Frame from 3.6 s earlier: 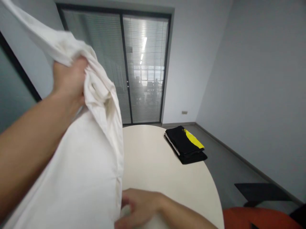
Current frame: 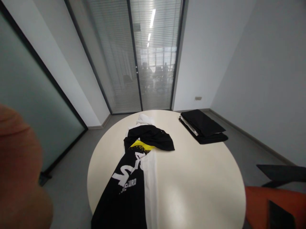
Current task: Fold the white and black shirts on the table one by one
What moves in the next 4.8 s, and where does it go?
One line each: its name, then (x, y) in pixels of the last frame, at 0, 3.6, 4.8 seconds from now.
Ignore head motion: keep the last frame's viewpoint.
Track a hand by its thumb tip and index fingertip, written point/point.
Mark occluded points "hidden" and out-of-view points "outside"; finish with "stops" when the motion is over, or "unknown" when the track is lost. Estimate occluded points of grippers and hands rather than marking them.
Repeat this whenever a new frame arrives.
white shirt: (189, 127) hidden (132, 147)
black shirt with pink lettering: (213, 139) (203, 128) (191, 158)

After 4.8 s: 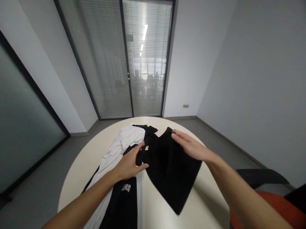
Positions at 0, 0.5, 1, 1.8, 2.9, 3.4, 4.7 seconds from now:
white shirt: (140, 197) (140, 197) (140, 197) (138, 176) (104, 160) (104, 164) (104, 158)
plain black shirt: (143, 145) (143, 145) (143, 145) (152, 132) (137, 124) stops
white shirt: (112, 159) (112, 159) (112, 159) hidden hidden (61, 162) (62, 163)
black shirt with pink lettering: (172, 169) hidden (120, 165) (122, 161) (100, 149) (96, 152) (89, 151)
right hand: (173, 135)/(167, 137) (205, 62)/(180, 56) (145, 136)/(150, 127) (147, 167)/(146, 155) (151, 154)/(149, 148) (151, 155)/(150, 148) unknown

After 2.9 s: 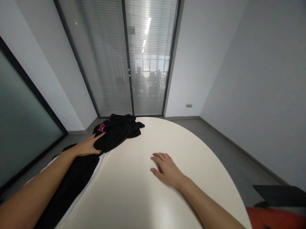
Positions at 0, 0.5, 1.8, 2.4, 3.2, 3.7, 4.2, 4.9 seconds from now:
white shirt: (88, 186) (86, 194) (72, 210) stops
white shirt: hidden (29, 186) (25, 192) stops
black shirt with pink lettering: (91, 159) (84, 165) (75, 164) (75, 164) (75, 164) (75, 164) (80, 161) (86, 158)
left hand: (100, 150)/(103, 133) (112, 144)/(104, 133) unknown

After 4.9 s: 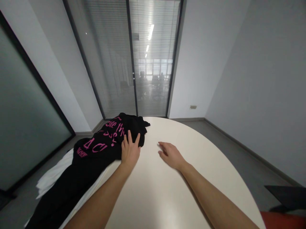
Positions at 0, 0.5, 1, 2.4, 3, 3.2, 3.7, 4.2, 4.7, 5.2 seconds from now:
white shirt: (96, 184) (96, 184) (96, 184) (96, 184) (96, 184) (96, 184) (105, 187) (111, 188) (114, 189) (115, 187)
black shirt with yellow and white print: hidden hidden hidden hidden (51, 202) (51, 202) (51, 202) (54, 196) (102, 202) (104, 193)
white shirt: (54, 174) (54, 174) (54, 174) (54, 174) (54, 174) (54, 174) (54, 174) (73, 157) (72, 174) (75, 170)
black shirt with pink lettering: (98, 151) (105, 149) (109, 149) (126, 157) (147, 154) (147, 157) (147, 157) (155, 157) (155, 160) (159, 159)
left hand: (138, 146)/(139, 134) (147, 150)/(153, 146) (150, 154)/(151, 137) (117, 135)/(120, 129) (156, 151)/(159, 147) (144, 144)/(141, 133) (124, 140)/(122, 131) (124, 144)/(115, 129) (122, 136)/(112, 132) (118, 137)/(107, 131)
right hand: (160, 152)/(158, 144) (158, 152)/(156, 137) (170, 141)/(167, 139) (168, 144)/(166, 144) (183, 138)/(181, 135) (167, 143)/(167, 135) (164, 151)/(165, 152) (176, 142)/(176, 137) (164, 160)/(162, 146) (169, 160)/(170, 153)

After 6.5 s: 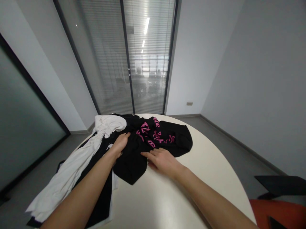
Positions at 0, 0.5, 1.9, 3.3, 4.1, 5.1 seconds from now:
black shirt with pink lettering: (148, 141) (150, 140) (158, 155) (164, 168) stops
left hand: (131, 132)/(135, 134) (131, 131)/(134, 131) (137, 156)/(138, 147) (135, 140)/(130, 136) (131, 136)/(132, 132) (123, 133)/(122, 132)
right hand: (149, 164)/(142, 156) (147, 159)/(142, 154) (175, 149)/(180, 154) (194, 146)/(189, 141) (171, 150)/(171, 137) (165, 162)/(161, 149)

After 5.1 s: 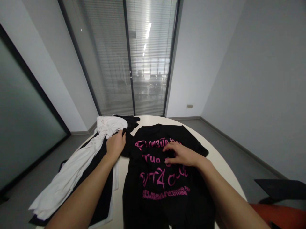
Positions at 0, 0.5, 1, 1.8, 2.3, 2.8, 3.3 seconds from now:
right hand: (166, 163)/(162, 151) (162, 181)/(157, 169) (167, 189)/(162, 174) (171, 153)/(171, 138) (161, 139)/(159, 138) (142, 136)/(140, 133) (143, 131)/(144, 127)

